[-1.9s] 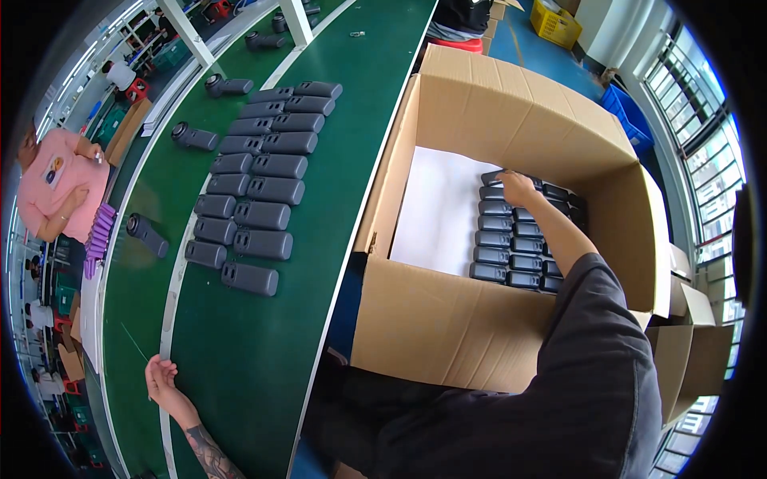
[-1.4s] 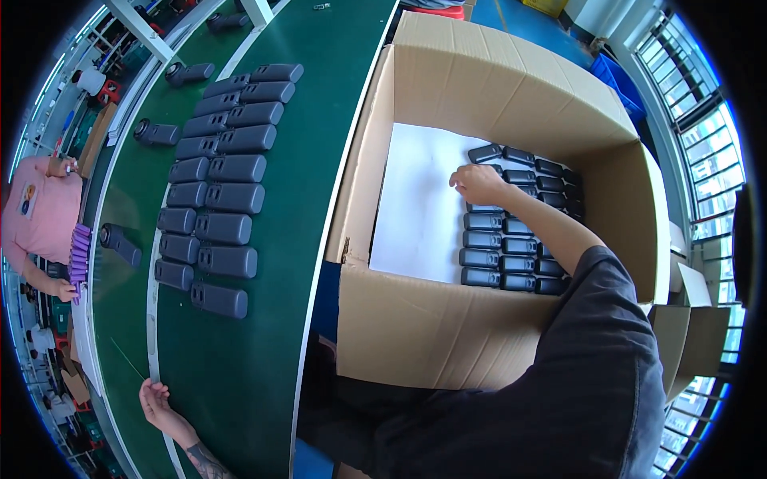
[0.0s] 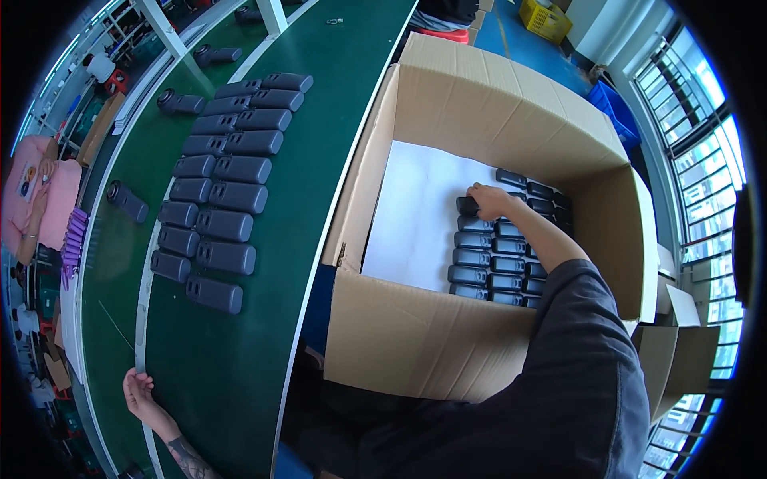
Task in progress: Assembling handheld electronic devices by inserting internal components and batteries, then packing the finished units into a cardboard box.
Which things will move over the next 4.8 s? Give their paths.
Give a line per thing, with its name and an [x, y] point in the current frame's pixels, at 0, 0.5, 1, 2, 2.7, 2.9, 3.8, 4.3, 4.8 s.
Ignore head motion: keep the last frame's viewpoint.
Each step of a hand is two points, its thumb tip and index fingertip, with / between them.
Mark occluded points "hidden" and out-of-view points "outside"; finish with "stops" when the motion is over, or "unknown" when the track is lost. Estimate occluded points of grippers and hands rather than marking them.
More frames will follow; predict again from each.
stack of dark gray covers: [469, 205] [469, 208] [467, 213] [461, 228] [458, 243] [464, 220] [159, 378] [154, 356] [145, 340]
right hand: [481, 207]/[473, 190] [480, 217]/[474, 197] [477, 224]/[472, 204] [472, 245]/[464, 220] [469, 256]/[458, 230] [467, 236]/[469, 206] [167, 395]/[145, 358] [165, 376]/[142, 340] [159, 357]/[138, 324]

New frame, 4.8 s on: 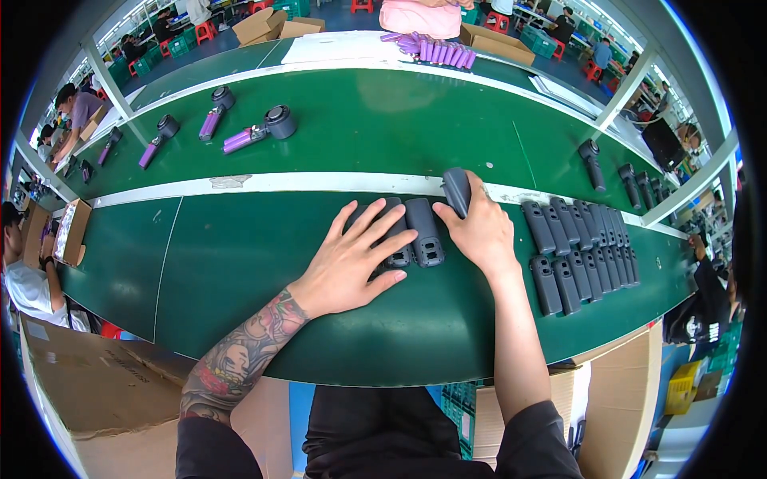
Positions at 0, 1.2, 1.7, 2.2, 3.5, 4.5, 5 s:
dark gray handle cover: hidden [490, 176] [455, 167] [453, 176] [436, 178] [485, 168] hidden
dark gray handle cover: hidden [474, 223] [474, 223] [474, 223] [474, 223] [474, 223] [476, 189]
dark gray handle cover: [362, 234] [375, 259] stops
handheld fan with purple battery: [261, 129] [297, 124] [343, 125] [418, 137] [498, 142] [531, 159] [592, 165]
handheld fan with purple battery: [216, 113] [216, 113] [216, 113] [216, 113] [216, 113] [303, 99] [314, 99]
left hand: [398, 270]/[408, 233] [283, 146]/[270, 123] [342, 146]/[337, 149] [380, 136]/[393, 143] [437, 181]/[437, 161] [301, 124]/[280, 113] [306, 121]/[294, 115]
right hand: [445, 212]/[469, 182] [503, 167]/[481, 161] [475, 176]/[465, 158] [472, 178]/[457, 157] [425, 210]/[436, 160] [495, 173]/[478, 170] [455, 199]/[472, 183]

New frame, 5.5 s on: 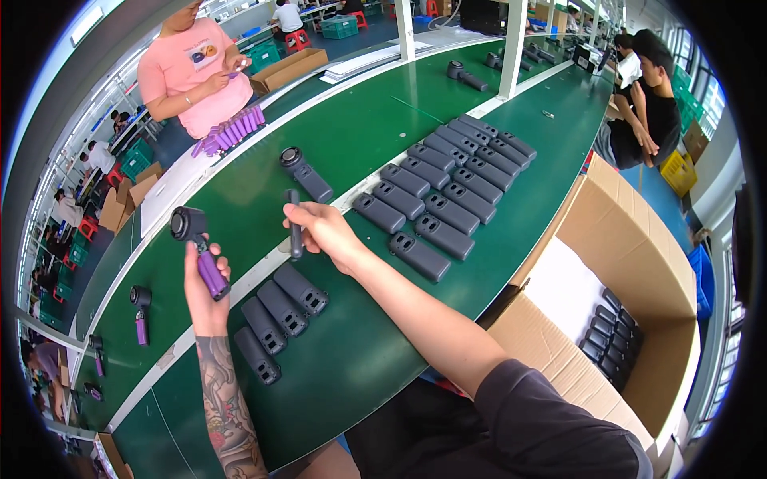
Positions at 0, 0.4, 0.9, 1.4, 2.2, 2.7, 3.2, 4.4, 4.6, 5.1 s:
dark gray handle cover: [295, 224] [268, 231] [258, 234] [243, 253] [255, 252] [263, 255] hidden hidden hidden hidden
dark gray handle cover: [300, 289] [300, 289] [300, 289] [300, 289] [300, 289] [300, 289] [300, 289] [251, 240] [248, 245] [242, 255]
handheld fan with purple battery: [201, 251] [222, 251] [228, 244] [218, 238] [233, 235] [242, 236] [301, 161] stops
handheld fan with purple battery: [141, 314] [141, 314] [141, 314] [141, 314] [141, 314] [141, 314] [170, 275] [217, 243] [225, 239] [229, 228]
left hand: [192, 246]/[207, 236] [223, 244]/[235, 232] [227, 246]/[242, 229] [240, 244]/[241, 224] [260, 248]/[250, 227] [251, 246]/[249, 242] [184, 292]/[173, 290] [220, 242]/[232, 227] [224, 244]/[235, 226] [251, 244]/[253, 221]
right hand: [290, 223]/[294, 222] [283, 225]/[270, 221] [278, 237]/[262, 218] [272, 271]/[252, 242] [272, 270]/[256, 226] [276, 262]/[265, 230] [288, 245]/[296, 227] [277, 235]/[266, 221] [271, 254]/[257, 224] [269, 271]/[255, 228]

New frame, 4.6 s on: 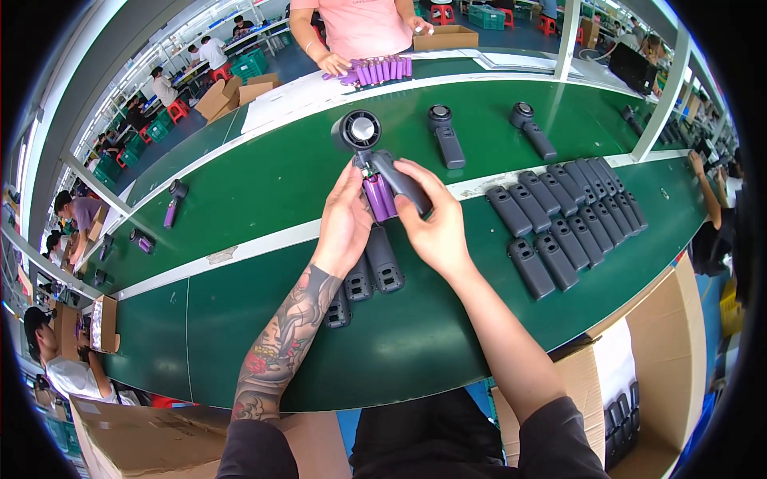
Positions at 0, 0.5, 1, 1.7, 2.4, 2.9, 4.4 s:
dark gray handle cover: [403, 182] [388, 189] [390, 193] [403, 201] hidden hidden hidden
dark gray handle cover: [383, 259] [383, 259] [383, 259] [383, 259] [396, 224] [402, 213] [385, 193]
handheld fan with purple battery: [368, 165] [378, 156] [372, 170] [394, 186] [487, 127] stops
handheld fan with purple battery: [174, 202] [174, 202] [174, 202] [174, 202] [174, 202] [200, 181] [372, 158]
left hand: [353, 170]/[369, 158] [388, 182]/[393, 162] [402, 204]/[395, 179] [292, 185]/[305, 188] [259, 196]/[243, 188] [210, 205]/[193, 206] [371, 178]/[382, 165]
right hand: [401, 202]/[400, 166] [388, 216]/[394, 169] [397, 221]/[392, 173] [422, 197]/[394, 196] [395, 236]/[399, 206] [400, 227]/[407, 206] [388, 223]/[388, 185]

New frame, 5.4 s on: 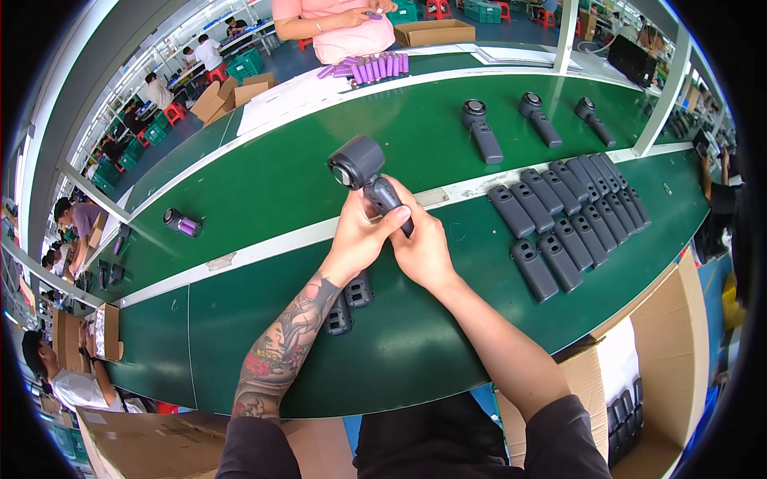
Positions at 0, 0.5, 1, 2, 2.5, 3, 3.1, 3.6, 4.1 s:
dark gray handle cover: [388, 204] [405, 206] hidden hidden hidden hidden hidden hidden hidden
dark gray handle cover: [358, 291] [358, 291] [358, 291] [371, 215] [386, 198] [377, 213] stops
handheld fan with purple battery: [370, 182] [392, 188] [470, 132] stops
handheld fan with purple battery: [182, 222] [182, 222] [190, 216] [230, 185] [359, 191] [366, 182] [364, 182] [364, 187] [362, 196]
left hand: [401, 213]/[389, 184] [331, 178]/[337, 177] [216, 212]/[192, 225] [229, 200]/[234, 190] [334, 181]/[356, 176] [361, 198]/[373, 182] [369, 203]/[376, 184] [373, 214]/[373, 192] [389, 226]/[383, 201]
right hand: [394, 233]/[388, 186] [403, 212]/[389, 195] [402, 217]/[389, 190] [381, 242]/[372, 224] [386, 219]/[384, 189] [378, 231]/[377, 193] [380, 231]/[378, 193] [375, 235]/[379, 189] [384, 242]/[374, 198]

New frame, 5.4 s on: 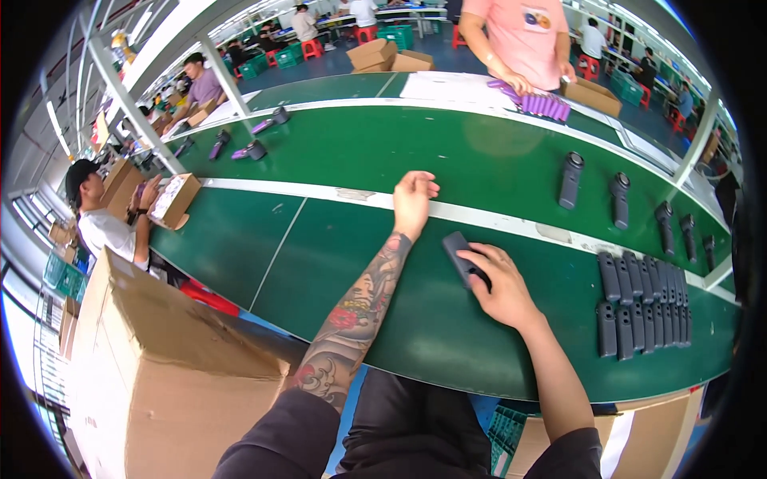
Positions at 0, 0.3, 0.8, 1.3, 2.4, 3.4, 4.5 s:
dark gray handle cover: [464, 259] [468, 256] [476, 247] [480, 246] [485, 246] hidden [517, 224]
handheld fan with purple battery: [251, 151] [251, 151] [251, 151] [251, 151] [251, 151] [280, 150] [490, 196]
left hand: [422, 177]/[432, 179] [420, 188]/[429, 190] [421, 191]/[431, 192] [421, 189]/[430, 192] [413, 200]/[415, 193] [295, 150]/[273, 151] [447, 165]/[469, 170]
right hand: [472, 282]/[462, 256] [481, 271]/[472, 246] [492, 264]/[485, 234] [508, 257]/[490, 229] [484, 270]/[486, 240] unknown

